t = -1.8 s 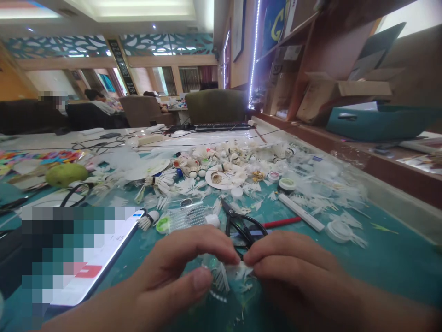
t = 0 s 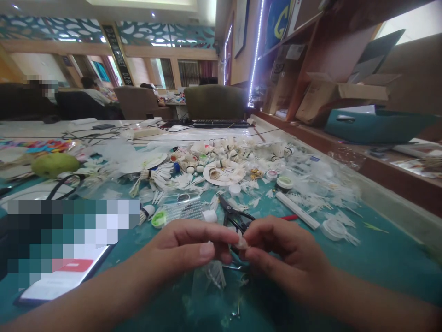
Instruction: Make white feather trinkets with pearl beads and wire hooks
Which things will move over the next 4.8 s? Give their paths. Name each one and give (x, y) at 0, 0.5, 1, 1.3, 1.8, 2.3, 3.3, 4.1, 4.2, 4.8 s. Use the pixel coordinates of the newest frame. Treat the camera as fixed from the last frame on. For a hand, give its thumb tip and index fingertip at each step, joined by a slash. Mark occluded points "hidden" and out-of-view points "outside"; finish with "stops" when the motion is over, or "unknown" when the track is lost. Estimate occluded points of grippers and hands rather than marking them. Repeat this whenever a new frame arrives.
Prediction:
serrated white feather piece: (241, 243) (251, 226) (262, 196) hidden hidden hidden hidden hidden hidden hidden
small white feather piece: hidden hidden hidden hidden hidden hidden (238, 203) (229, 214) (229, 214) (235, 221)
left hand: (216, 249)/(235, 240) (209, 208)/(211, 193) (214, 216)/(218, 207) (213, 219)/(220, 209) (215, 224)/(226, 216) (216, 239)/(231, 230) (223, 239)/(236, 222) (225, 245)/(244, 249) (225, 246)/(243, 252) (212, 210)/(212, 191)
right hand: (242, 255)/(243, 249) (253, 223)/(256, 223) (266, 196)/(269, 198) (277, 192)/(285, 169) (268, 194)/(259, 191) (258, 197)/(256, 188) (242, 209)/(249, 210) (238, 223)/(234, 211) (237, 222)/(233, 211) (243, 224)/(236, 220)

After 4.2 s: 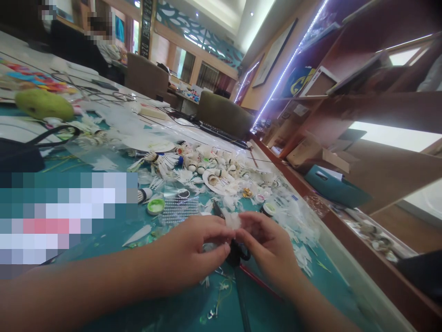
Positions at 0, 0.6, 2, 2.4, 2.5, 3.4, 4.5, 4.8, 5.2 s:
small white feather piece: (233, 220) (236, 228) (240, 248) (232, 249) (234, 248) hidden hidden hidden hidden
white feather piece with quills: hidden hidden hidden hidden hidden hidden (238, 219) (242, 224) (237, 231)
left hand: (228, 247)/(239, 256) (222, 213)/(219, 196) (225, 257)/(232, 264) (223, 256)/(227, 260) (223, 257)/(227, 260) (227, 250)/(230, 258) (220, 235)/(233, 237) (219, 234)/(243, 230) (223, 241)/(232, 239)
right hand: (237, 229)/(235, 219) (242, 232)/(239, 227) (230, 253)/(230, 224) (239, 241)/(239, 220) (243, 236)/(243, 218) (252, 210)/(252, 197) (250, 224)/(241, 217) (246, 230)/(234, 220) (230, 247)/(227, 226)

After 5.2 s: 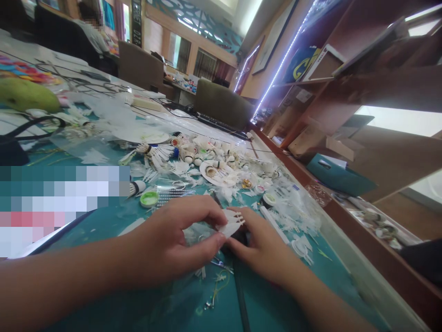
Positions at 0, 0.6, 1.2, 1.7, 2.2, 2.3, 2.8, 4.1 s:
black scissors: (240, 236) (253, 216) (264, 248) (259, 243) (270, 231) (270, 230) (259, 250) (257, 252)
white feather piece with quills: (231, 223) (226, 209) (225, 185) (224, 188) (225, 191) (226, 191) (228, 202) (228, 208)
left hand: (216, 234)/(226, 231) (213, 218)/(222, 218) (210, 215)/(227, 195) (209, 217)/(226, 197) (211, 220)/(229, 202) (211, 220)/(228, 202) (214, 225)/(236, 204) (215, 228)/(229, 220)
right hand: (227, 239)/(224, 218) (248, 230)/(239, 201) (289, 233)/(241, 260) (266, 249)/(234, 236) (281, 231)/(252, 216) (295, 223)/(253, 219) (247, 237)/(231, 258) (233, 243)/(233, 273)

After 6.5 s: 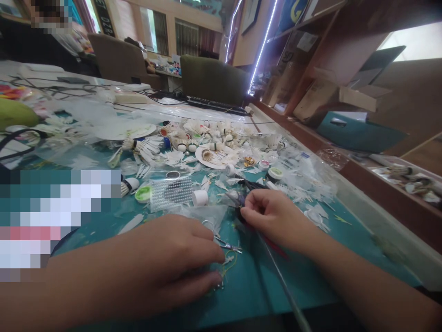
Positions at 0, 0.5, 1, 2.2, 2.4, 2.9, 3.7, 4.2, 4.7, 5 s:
thin gold wire: hidden hidden hidden hidden hidden hidden hidden (233, 172) (242, 189) (247, 200)
long metal tweezers: (282, 279) (250, 255) (253, 268) stops
right hand: (242, 209)/(251, 220) (248, 198)/(249, 203) (249, 195)/(253, 206) (236, 242)/(231, 259) (237, 236)/(233, 252) (233, 222)/(236, 224) (236, 223)/(234, 225) (238, 221)/(234, 221) (237, 216)/(238, 207) (237, 210)/(243, 206)

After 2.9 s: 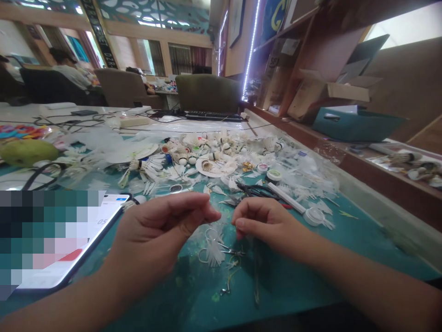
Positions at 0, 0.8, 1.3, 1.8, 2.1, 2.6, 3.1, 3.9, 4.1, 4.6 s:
thin gold wire: hidden hidden (225, 182) (235, 197) (241, 205) (249, 214) (250, 207) (257, 196) (257, 194) hidden
left hand: (210, 210)/(211, 199) (215, 194)/(210, 180) (235, 212)/(253, 211) (229, 200)/(226, 167) (237, 219)/(240, 199) (233, 246)/(232, 257) (237, 252)/(231, 272) (237, 245)/(235, 262) (225, 226)/(230, 237) (212, 214)/(219, 225)
right hand: (231, 228)/(235, 229) (233, 229)/(232, 231) (233, 226)/(231, 227) (234, 221)/(235, 213) (231, 216)/(238, 211) (227, 246)/(238, 225) (234, 229)/(234, 215) (240, 205)/(244, 208) (237, 201)/(245, 208) (246, 225)/(255, 230)

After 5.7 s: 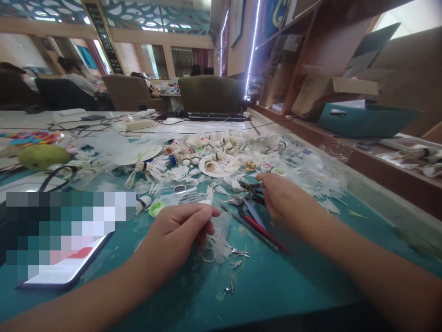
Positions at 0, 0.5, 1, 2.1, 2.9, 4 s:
black scissors: (256, 192) (257, 185) (250, 218) (251, 208) (249, 221) (256, 217)
left hand: (215, 207)/(221, 220) (207, 200)/(217, 214) (192, 192)/(205, 204) (193, 188)/(203, 196) (208, 202)/(216, 223) unknown
right hand: (265, 195)/(255, 184) (259, 196)/(254, 179) (242, 226)/(241, 212) (255, 208)/(250, 190) (233, 231)/(239, 230) (238, 219)/(251, 228)

